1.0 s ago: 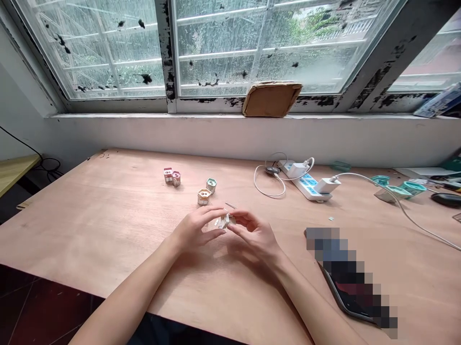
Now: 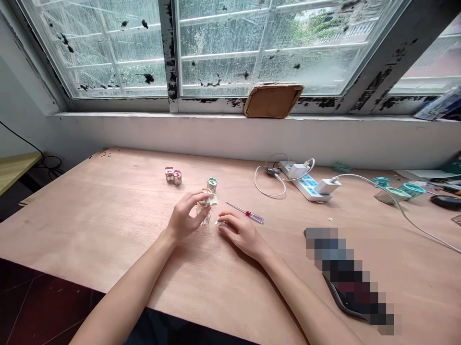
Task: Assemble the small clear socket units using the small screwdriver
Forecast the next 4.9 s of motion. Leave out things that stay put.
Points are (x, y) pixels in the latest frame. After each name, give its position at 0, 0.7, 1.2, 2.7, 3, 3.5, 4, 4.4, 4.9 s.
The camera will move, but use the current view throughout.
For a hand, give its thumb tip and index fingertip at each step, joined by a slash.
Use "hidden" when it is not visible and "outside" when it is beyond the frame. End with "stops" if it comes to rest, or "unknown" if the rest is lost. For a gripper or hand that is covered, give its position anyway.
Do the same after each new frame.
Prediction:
pale cream plastic lid: (211, 200) (212, 202) (213, 204) (217, 209) (215, 207) (215, 207) (215, 208) (214, 207) (217, 214)
small clear plastic insert: (222, 223) (223, 224) (225, 220) (217, 225) (218, 227) (235, 215) (232, 224) (230, 223) (228, 218)
left hand: (208, 207)/(211, 195) (209, 208)/(213, 196) (210, 210)/(213, 198) (213, 214)/(219, 204) (211, 212)/(216, 202) (210, 211)/(216, 203) (210, 212)/(216, 202) (211, 212)/(216, 201) (217, 219)/(223, 210)
right hand: (221, 225)/(217, 224) (224, 223)/(219, 223) (224, 223)/(220, 214) (220, 228)/(214, 223) (222, 227)/(215, 224) (238, 212)/(232, 216) (235, 214)/(235, 218) (231, 224)/(233, 222) (229, 224)/(229, 216)

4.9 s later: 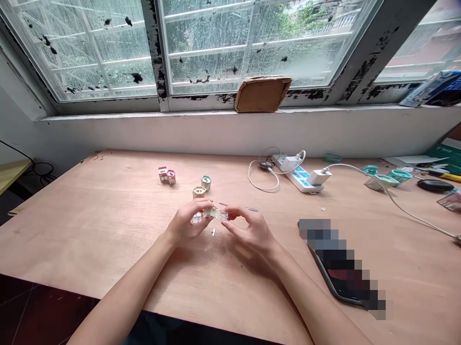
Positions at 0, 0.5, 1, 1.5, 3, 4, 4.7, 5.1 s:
pale cream plastic lid: (210, 212) (214, 217) (216, 215) (212, 208) (202, 209) (202, 210) (194, 204) (199, 208)
small clear plastic insert: (223, 216) (222, 218) (223, 216) (221, 208) (208, 208) (208, 210) (201, 204) (206, 209)
left hand: (211, 217)/(216, 208) (216, 222)/(221, 209) (218, 221)/(221, 211) (213, 215)/(212, 202) (205, 211)/(203, 210) (206, 212)/(208, 207) (197, 208)/(198, 200) (202, 214)/(204, 204)
right hand: (223, 221)/(223, 213) (224, 220)/(215, 207) (222, 219)/(216, 206) (225, 218)/(225, 200) (236, 209)/(234, 200) (248, 213)/(245, 213) (242, 203)/(243, 199) (242, 203)/(242, 203)

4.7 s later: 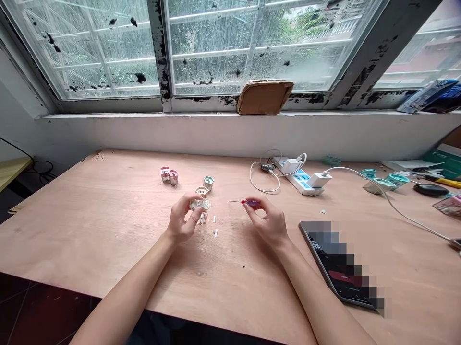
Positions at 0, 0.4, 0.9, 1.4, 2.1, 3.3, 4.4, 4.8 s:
pale cream plastic lid: (198, 204) (203, 209) (205, 205) (206, 204) (205, 205) (213, 212) stops
small clear plastic insert: (205, 204) (211, 210) (210, 205) (211, 204) (211, 204) (219, 213) stops
red and purple screwdriver: (246, 202) (243, 207) (234, 211) (232, 214) (238, 211) (243, 211) (239, 210) (239, 210)
small flat metal blade: (214, 218) (214, 218) (214, 218) (214, 218) (217, 221) (224, 221) stops
left hand: (201, 208)/(202, 200) (206, 214)/(208, 205) (209, 212)/(205, 198) (209, 211)/(206, 198) (209, 211)/(207, 199) (216, 216)/(217, 206) stops
right hand: (245, 204)/(246, 200) (245, 204)/(245, 204) (236, 207)/(235, 208) (234, 209)/(233, 211) (240, 206)/(240, 209) (244, 205)/(243, 209) (239, 205)/(239, 209) (243, 201)/(243, 206)

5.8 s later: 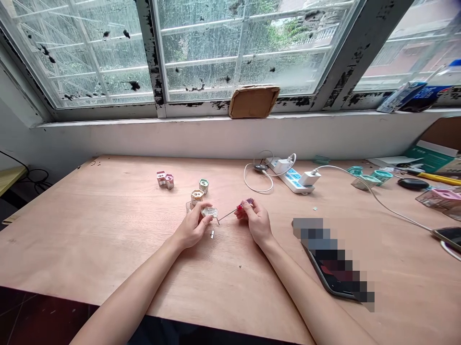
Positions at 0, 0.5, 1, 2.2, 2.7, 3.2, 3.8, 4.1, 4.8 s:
pale cream plastic lid: (207, 212) (211, 217) (213, 219) (212, 219) (214, 219) (212, 217) stops
small clear plastic insert: (213, 212) (216, 218) (218, 220) (218, 219) (218, 219) (217, 217) stops
red and purple screwdriver: (238, 210) (250, 206) (248, 209) (241, 210) (239, 210) (238, 210) (238, 211) (242, 208) (279, 277)
left hand: (210, 216)/(211, 208) (215, 225)/(212, 208) (216, 226)/(215, 211) (215, 223)/(218, 219) (215, 222)/(214, 222) (214, 221)/(215, 220) stops
right hand: (243, 199)/(243, 206) (256, 196)/(256, 203) (255, 199)/(253, 204) (248, 201)/(246, 205) (245, 200)/(245, 206) (243, 202)/(242, 206) (244, 201)/(243, 207) (249, 199)/(249, 205) (289, 273)/(291, 273)

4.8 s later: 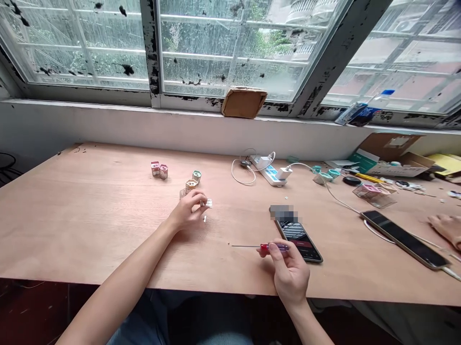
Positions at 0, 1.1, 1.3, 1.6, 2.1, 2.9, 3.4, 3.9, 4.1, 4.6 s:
red and purple screwdriver: (262, 247) (250, 206) (237, 192) (232, 196) (234, 198) (238, 195) (238, 190) stops
tiny dark screw: (229, 243) (225, 212) (214, 201) (210, 203) (213, 204) (215, 202) (214, 188) (217, 188) (219, 182) (214, 190)
right hand: (271, 243)/(271, 244) (256, 197)/(255, 204) (241, 183)/(240, 191) (236, 186)/(236, 194) (239, 188)/(238, 196) (244, 185)/(239, 189) (240, 188)/(241, 188) (242, 188)/(243, 189) (243, 188)/(240, 188) (239, 189)/(234, 188)

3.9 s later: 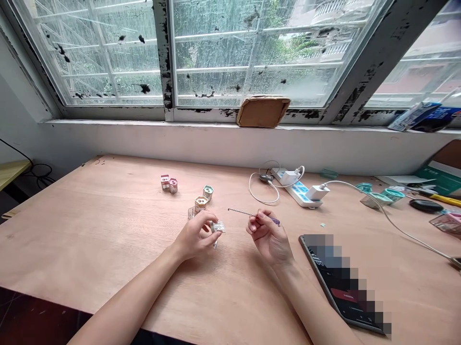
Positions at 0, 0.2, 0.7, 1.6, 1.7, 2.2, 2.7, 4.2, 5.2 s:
red and purple screwdriver: (257, 217) (258, 215) (254, 216) (251, 221) stops
tiny dark screw: (228, 209) (231, 202) (225, 210) (223, 229) (223, 230) (223, 231) (223, 230) hidden hidden
left hand: (219, 233)/(217, 223) (218, 232)/(217, 223) (218, 231)/(217, 221) (221, 237)/(220, 227) (222, 237)/(221, 227) (222, 237)/(222, 229) (221, 236)/(223, 231) stops
right hand: (259, 213)/(260, 214) (260, 213)/(257, 212) (254, 215)/(248, 212) (248, 217)/(245, 222) (247, 216)/(245, 221) (246, 216)/(243, 223) stops

